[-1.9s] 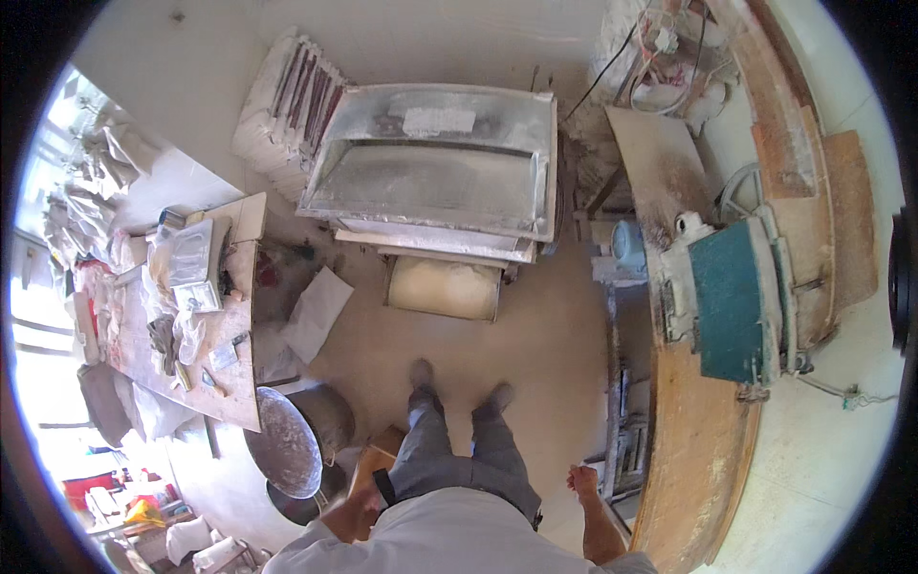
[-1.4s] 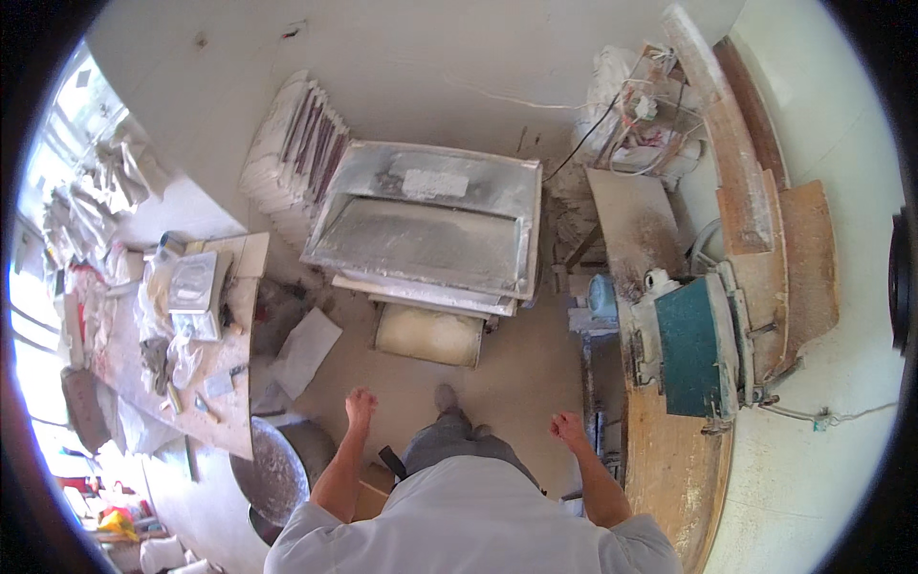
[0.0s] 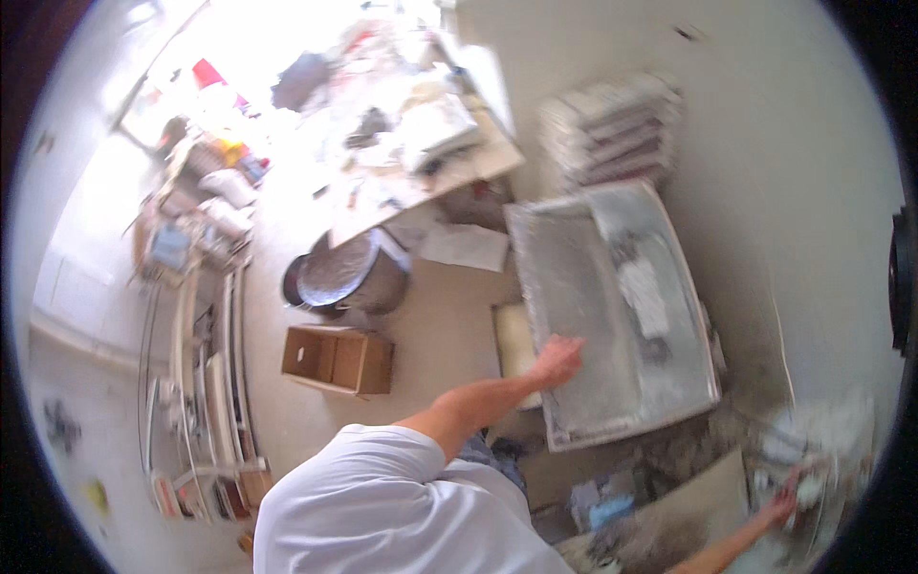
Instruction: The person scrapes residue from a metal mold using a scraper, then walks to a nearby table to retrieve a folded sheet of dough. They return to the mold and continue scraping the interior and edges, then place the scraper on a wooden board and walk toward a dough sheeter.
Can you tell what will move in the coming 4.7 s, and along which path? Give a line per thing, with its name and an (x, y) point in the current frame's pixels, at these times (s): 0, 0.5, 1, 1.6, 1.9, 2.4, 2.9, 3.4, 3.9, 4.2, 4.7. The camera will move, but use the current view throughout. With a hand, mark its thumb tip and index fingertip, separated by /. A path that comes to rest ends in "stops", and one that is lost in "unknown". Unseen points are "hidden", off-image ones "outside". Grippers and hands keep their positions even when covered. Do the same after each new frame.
left hand: (574, 361)/(581, 344) (579, 360)/(586, 341) (576, 357)/(584, 340) (575, 358)/(584, 343) (577, 365)/(589, 354) (505, 240)/(506, 237) (552, 273)/(551, 273) (537, 204)/(546, 211) (645, 167)/(640, 174) (593, 146)/(604, 145) (426, 270)/(430, 273)
right hand: (803, 492)/(798, 481) (815, 432)/(806, 422) (803, 506)/(800, 492) (773, 501)/(767, 495) (647, 456)/(635, 459) (617, 476)/(603, 484) (606, 510)/(585, 517) (594, 510)/(574, 511) (588, 516)/(589, 525) (592, 478)/(576, 474) (609, 451)/(625, 454)

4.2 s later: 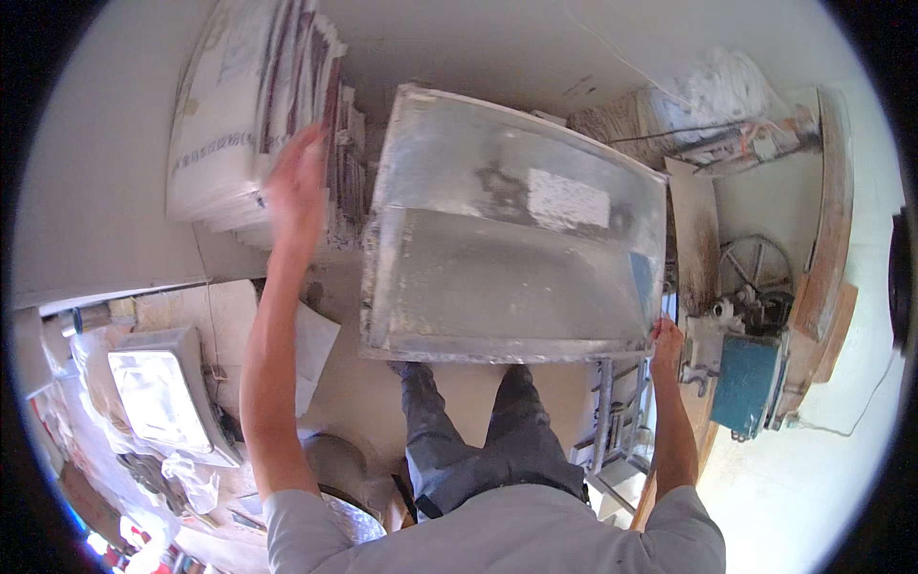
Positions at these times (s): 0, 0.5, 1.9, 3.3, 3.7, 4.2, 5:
metal scraper with wooden handle: (244, 437) (244, 437) (244, 437) (271, 451) (441, 421) (784, 248) (802, 179)
left hand: (309, 150)/(312, 126) (400, 463)/(401, 456) (640, 253)/(642, 243) (452, 519)/(454, 513) (415, 528)/(415, 526) (472, 454)/(472, 447) (492, 461)/(492, 453)
right hand: (669, 315)/(659, 326) (693, 312)/(690, 293) (670, 250)/(656, 221) (290, 433)/(292, 417) (406, 457)/(406, 441) (761, 251)/(753, 256) (784, 192)/(783, 174)

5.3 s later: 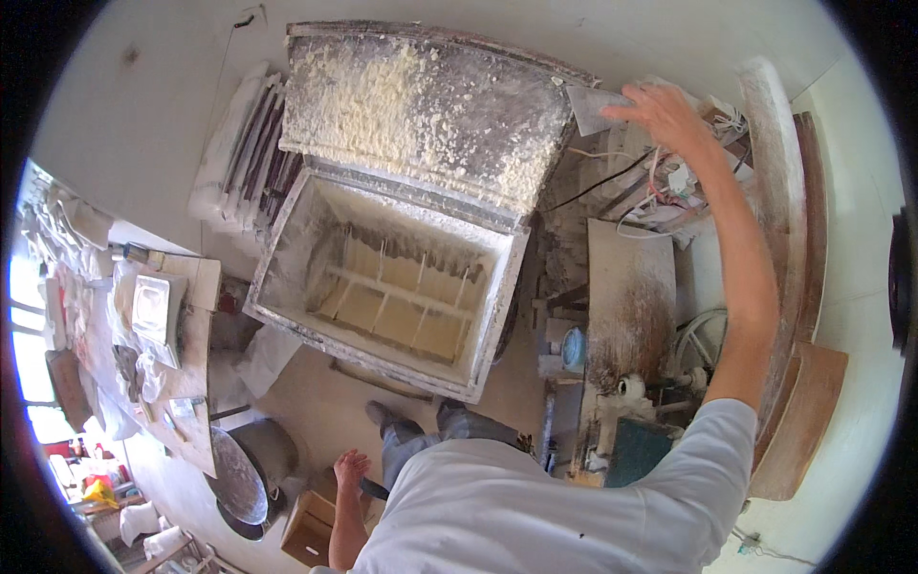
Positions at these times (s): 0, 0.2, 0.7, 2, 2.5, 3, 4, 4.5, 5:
metal scraper with wooden handle: (594, 109) (571, 120) (526, 173) (341, 296) (485, 228) (325, 169) (471, 264) (338, 182) (317, 241)
left hand: (350, 452)/(355, 449) (354, 451)/(360, 447) (355, 459)/(360, 456) (323, 478)/(328, 474) (325, 441)/(331, 437) (324, 478)/(329, 474) (328, 461)/(334, 458) (322, 470)/(327, 467) (332, 490)/(340, 488)
right hand: (641, 107)/(607, 109) (615, 111)/(585, 120) (579, 194)/(542, 180) (412, 293)/(409, 292) (555, 262)/(537, 236) (395, 188)/(374, 172) (511, 279)/(509, 258) (374, 196)/(375, 178) (388, 254)/(386, 234)

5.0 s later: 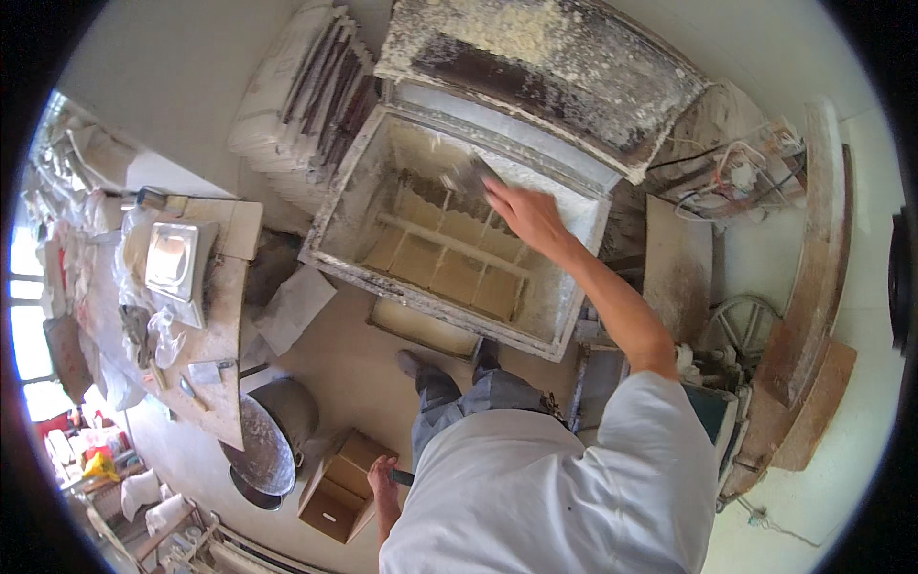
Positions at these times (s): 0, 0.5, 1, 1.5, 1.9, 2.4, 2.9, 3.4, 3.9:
metal scraper with wooden handle: (478, 177) (627, 231) (713, 106) (584, 243) (707, 115) (680, 139) (691, 121) (655, 160) (578, 230)
left hand: (377, 456)/(384, 453) (361, 396)/(363, 392) (385, 414)/(389, 419) (388, 410)/(390, 410) (384, 404)/(386, 401) (390, 418)/(392, 414) (385, 416)/(387, 412) (392, 408)/(394, 405) (397, 386)/(398, 384)
right hand: (496, 203)/(492, 182) (632, 260)/(643, 241) (707, 131)/(719, 130) (601, 248)/(609, 247) (709, 141)/(718, 150) (683, 154)/(692, 158) (690, 138)/(698, 143) (659, 175)/(666, 178) (592, 261)/(597, 257)

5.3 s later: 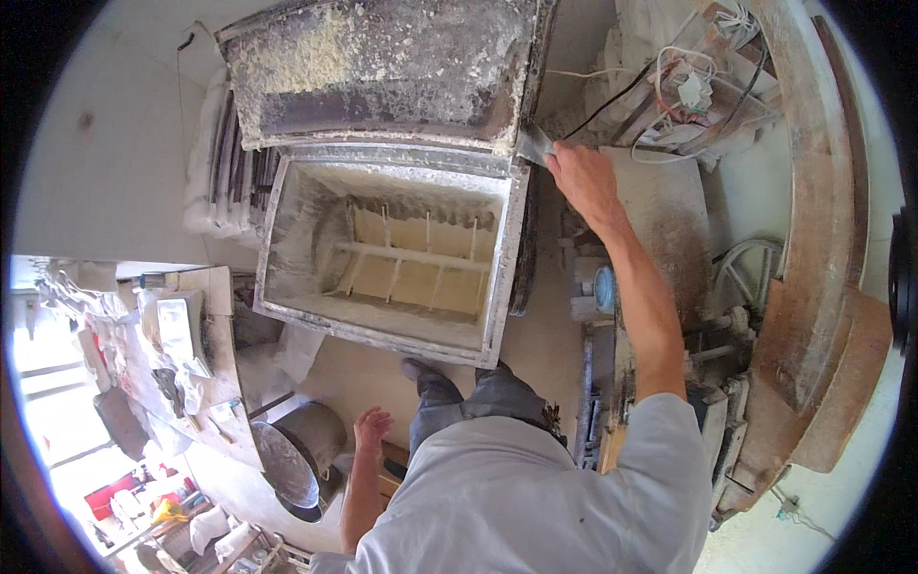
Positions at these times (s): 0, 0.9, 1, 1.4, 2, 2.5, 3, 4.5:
metal scraper with wooden handle: (534, 145) (539, 178) (532, 169) (437, 249) (575, 43) (528, 102) (515, 118) (308, 115)
left hand: (375, 412)/(380, 408) (383, 422)/(388, 419) (383, 421)/(387, 418) (383, 426)/(387, 421) (377, 428)/(381, 425) (381, 425)/(386, 423) (387, 427)/(392, 423) (232, 248)/(245, 242)
right hand: (549, 159)/(563, 159) (553, 199)/(571, 201) (548, 189)/(567, 190) (466, 251)/(473, 245) (579, 71)/(581, 91) (547, 125)/(565, 135) (536, 139)/(557, 145) (318, 121)/(340, 117)

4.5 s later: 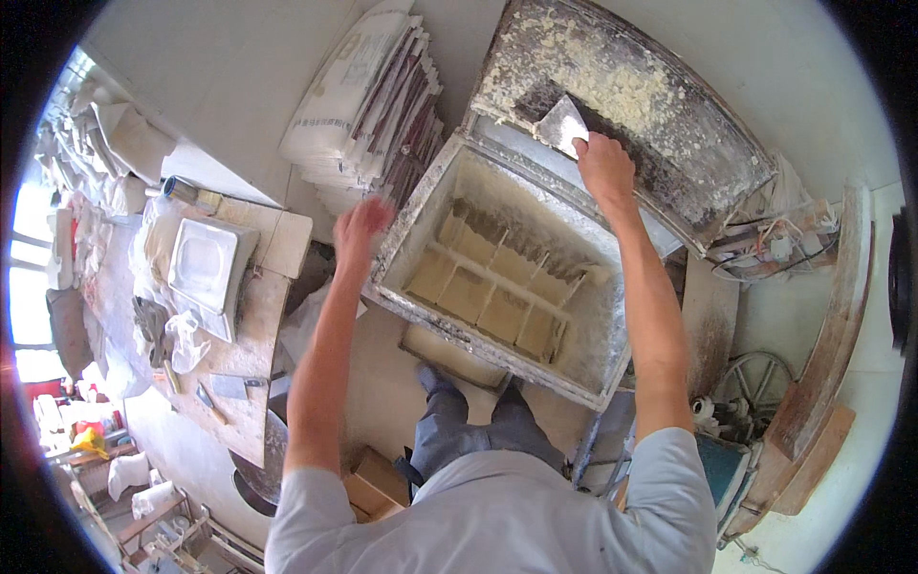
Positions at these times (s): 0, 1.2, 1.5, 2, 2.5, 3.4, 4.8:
metal scraper with wooden handle: (562, 126) (581, 277) (714, 269) (724, 256) (672, 202) (528, 334) (491, 99)
left hand: (367, 205)/(382, 205) (459, 83)/(471, 94) (446, 94)/(458, 99) (433, 208)/(441, 206) (414, 204)/(424, 200) (366, 177)/(380, 177) (428, 84)/(442, 87)
right hand: (576, 142)/(591, 151) (593, 293)/(604, 285) (716, 294)/(731, 265) (727, 282)/(732, 258) (675, 230)/(676, 205) (522, 348)/(537, 340) (469, 117)/(503, 102)

